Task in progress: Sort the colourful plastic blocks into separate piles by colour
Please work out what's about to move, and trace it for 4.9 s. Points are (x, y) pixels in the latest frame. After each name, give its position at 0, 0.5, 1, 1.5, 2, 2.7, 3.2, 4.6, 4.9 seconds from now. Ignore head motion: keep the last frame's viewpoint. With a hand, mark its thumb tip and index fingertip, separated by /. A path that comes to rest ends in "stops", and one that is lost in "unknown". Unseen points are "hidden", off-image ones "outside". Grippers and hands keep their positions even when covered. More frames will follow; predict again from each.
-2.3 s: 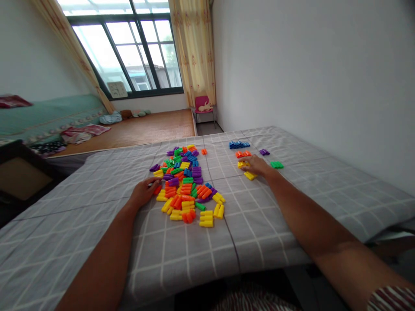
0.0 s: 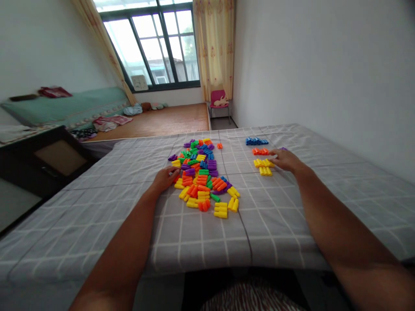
yellow plastic block: hidden hidden hidden hidden (188, 191) (272, 160) (274, 162) stops
right hand: (268, 158)/(266, 154) (209, 209)/(196, 197) (197, 173)/(192, 163) (184, 192)/(181, 191) (190, 194)/(181, 187) (274, 158)/(273, 158) (274, 158)/(272, 157) (278, 150)/(281, 147) (285, 144)/(290, 142)

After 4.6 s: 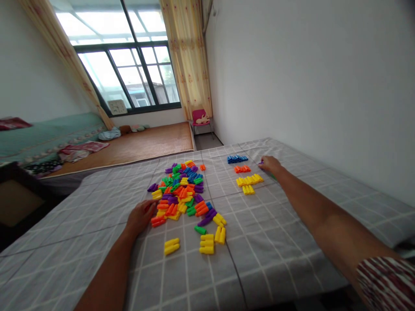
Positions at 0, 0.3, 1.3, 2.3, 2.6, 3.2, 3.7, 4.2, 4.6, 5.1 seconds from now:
orange plastic block: hidden hidden hidden (209, 197) (214, 192) (215, 186) (214, 192) (212, 191) stops
left hand: (158, 203)/(159, 203) (157, 204)/(159, 202) (176, 198)/(179, 192) (185, 197)/(190, 193) (183, 197)/(189, 194) (181, 198)/(188, 195) (177, 198)/(184, 195) stops
right hand: (259, 165)/(262, 162) (264, 159)/(268, 156) (230, 182)/(225, 177) (210, 192)/(209, 196) (217, 188)/(213, 186) (216, 192)/(211, 181) (216, 194)/(212, 185) (197, 194)/(195, 190) (218, 183)/(211, 183) (214, 190)/(209, 185)

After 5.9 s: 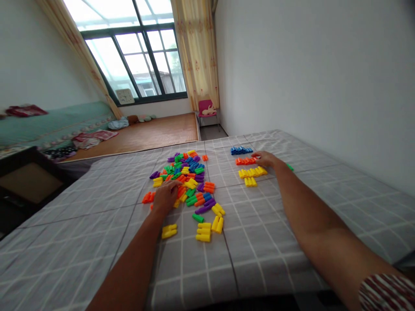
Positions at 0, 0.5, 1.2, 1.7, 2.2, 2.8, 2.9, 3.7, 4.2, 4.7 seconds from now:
orange plastic block: hidden hidden hidden hidden hidden hidden hidden (188, 179) (247, 149) (250, 156)
left hand: (176, 186)/(182, 184) (181, 185)/(187, 182) (219, 233)/(225, 224) (183, 191)/(182, 194) (175, 183)/(176, 185) (167, 184)/(171, 181) stops
right hand: (256, 163)/(251, 157) (251, 157)/(246, 150) (200, 161)/(200, 159) (178, 169)/(180, 170) unknown

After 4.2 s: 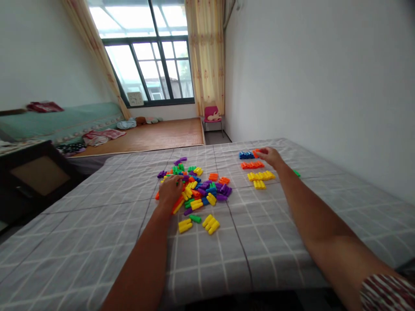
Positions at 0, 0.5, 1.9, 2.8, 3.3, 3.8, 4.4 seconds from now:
orange plastic block: (257, 153) (258, 160) stops
green plastic block: hidden hidden hidden hidden (193, 203) (197, 176) (212, 162)
left hand: (181, 180)/(184, 177) (182, 181)/(184, 178) (171, 178)/(179, 173) (173, 177)/(179, 173) (174, 178)/(180, 175) (184, 177)/(188, 173) (197, 186)/(197, 178)
right hand: (254, 154)/(256, 153) (260, 157)/(263, 157) (196, 194)/(192, 193) (189, 205)/(189, 203) (192, 209)/(191, 203) (198, 177)/(200, 173) (214, 164)/(216, 160)

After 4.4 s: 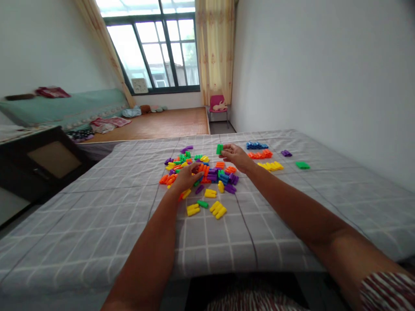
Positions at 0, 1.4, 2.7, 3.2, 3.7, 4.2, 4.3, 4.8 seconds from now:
green plastic block: (220, 149) (310, 167) stops
green plastic block: hidden hidden (189, 151) (267, 144) (301, 165) (306, 172) stops
left hand: (203, 173)/(203, 165) (193, 165)/(195, 161) (176, 167)/(180, 165) (175, 166)/(177, 164) (175, 167)/(176, 165) (175, 166)/(177, 164) (174, 166)/(176, 164) (176, 168)/(179, 168)
right hand: (222, 151)/(224, 148) (262, 155)/(257, 152) (189, 158)/(189, 154) (265, 148)/(267, 145) (300, 167)/(304, 165) unknown

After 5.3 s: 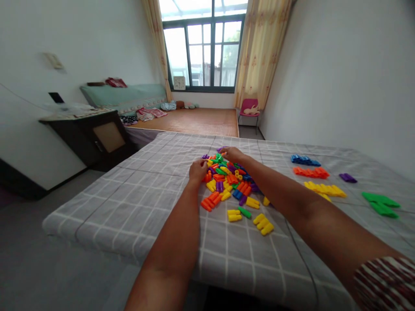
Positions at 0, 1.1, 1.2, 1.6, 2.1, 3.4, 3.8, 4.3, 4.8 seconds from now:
green plastic block: hidden hidden (222, 171) (228, 161) (241, 164) (380, 191) (379, 193) (390, 199) (390, 199)
left hand: (206, 163)/(209, 162) (221, 168)/(221, 167) (223, 174)/(222, 168) (225, 162)/(224, 158) (237, 168)/(236, 163) (231, 164)/(226, 159) (218, 156)/(214, 152) (222, 167)/(222, 166) (223, 168)/(223, 169)
right hand: (221, 158)/(220, 157) (233, 160)/(232, 162) (232, 159)/(229, 161) (242, 165)/(242, 164) (238, 172)/(235, 159) (377, 196)/(361, 185) (381, 192)/(376, 192) (317, 179)/(308, 174) (286, 190)/(282, 183)

